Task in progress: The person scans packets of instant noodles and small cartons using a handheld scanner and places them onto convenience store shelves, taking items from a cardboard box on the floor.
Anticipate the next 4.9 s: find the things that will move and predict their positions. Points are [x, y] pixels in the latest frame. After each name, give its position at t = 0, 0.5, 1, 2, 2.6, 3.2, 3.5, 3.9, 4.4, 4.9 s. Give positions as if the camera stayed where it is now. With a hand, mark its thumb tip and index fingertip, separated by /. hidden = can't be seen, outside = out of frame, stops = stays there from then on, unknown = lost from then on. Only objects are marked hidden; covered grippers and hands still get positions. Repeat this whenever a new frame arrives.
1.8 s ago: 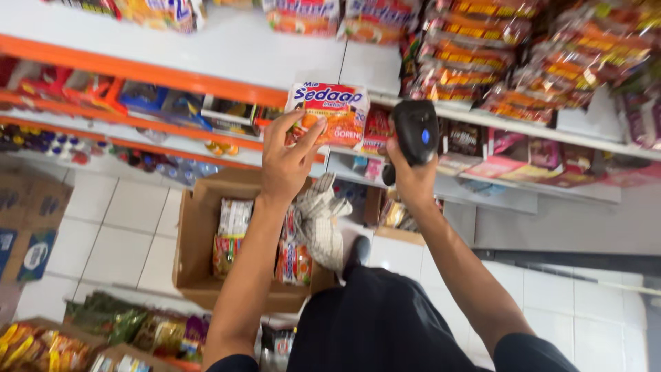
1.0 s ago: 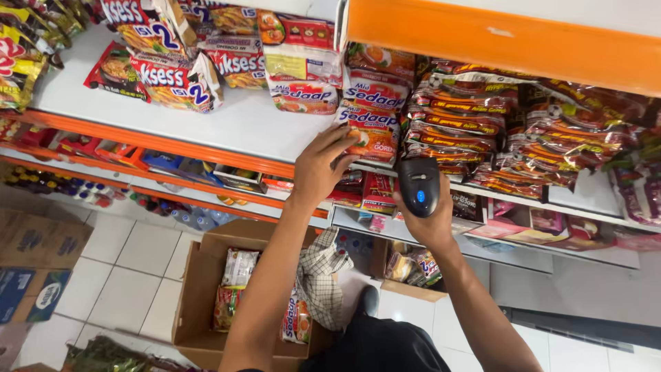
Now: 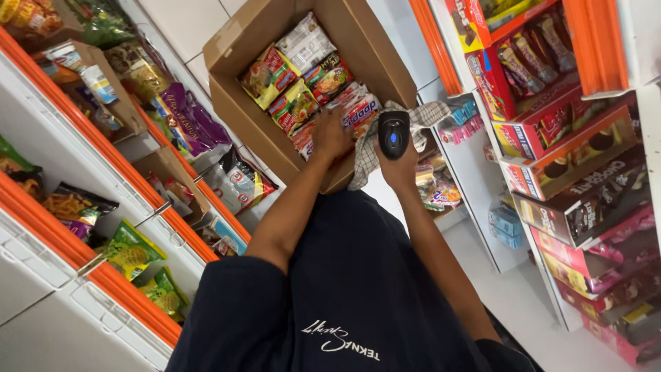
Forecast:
black handheld barcode scanner: [393, 133] [397, 125] [420, 117] [473, 133] [482, 134] [459, 151] [450, 150] [456, 141] [535, 182] [601, 222]
orange and white Mie Sedaap noodle packet: [309, 137] [331, 138] [375, 103] [424, 104] [425, 102] [407, 69] [414, 63] [433, 66] [499, 145] outside
left hand: [351, 122]/[345, 106] [339, 139]/[326, 107] [348, 120]/[346, 96] [408, 117]/[395, 71] [420, 124]/[418, 105] [403, 97]/[395, 78] [407, 91]/[402, 72] [425, 98]/[423, 73] [461, 158]/[519, 152] [643, 134]/outside
right hand: [375, 143]/[392, 129] [377, 135]/[395, 121] [409, 122]/[398, 114] [440, 142]/[459, 127] [448, 144]/[464, 131] [440, 170]/[442, 157] [428, 169]/[429, 168] [422, 153]/[426, 145] [500, 168]/[527, 162] [579, 199]/[608, 196]

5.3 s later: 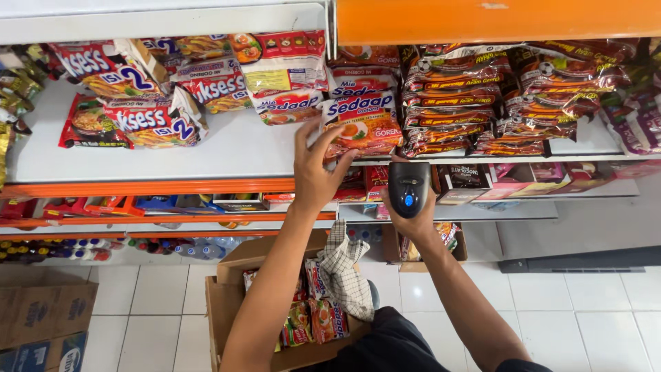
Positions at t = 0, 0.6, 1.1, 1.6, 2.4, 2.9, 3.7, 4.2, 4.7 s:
black handheld barcode scanner: [408, 188] [370, 215] [336, 272] [334, 274] [321, 253] [335, 226] [348, 217] [333, 224] [316, 261]
orange and white Mie Sedaap noodle packet: [360, 123] [353, 138] stops
orange and white Mie Sedaap noodle packet: [316, 279] [314, 272] [313, 269] [314, 268] [297, 290] [283, 250] [254, 247] [270, 241] [259, 238]
left hand: [353, 151]/[339, 126] [308, 201]/[301, 190] [322, 280]/[310, 277] [322, 278]/[312, 280] [283, 271]/[279, 258] [275, 270]/[272, 256] [268, 257]/[263, 250] [276, 253]/[276, 244] [265, 251]/[266, 245]
right hand: [384, 189]/[398, 164] [351, 230]/[356, 212] [337, 281]/[336, 256] [336, 278]/[329, 255] [314, 271]/[311, 259] [322, 253]/[325, 235] [328, 235]/[334, 225] [314, 245]/[318, 234] [309, 282]/[313, 274]

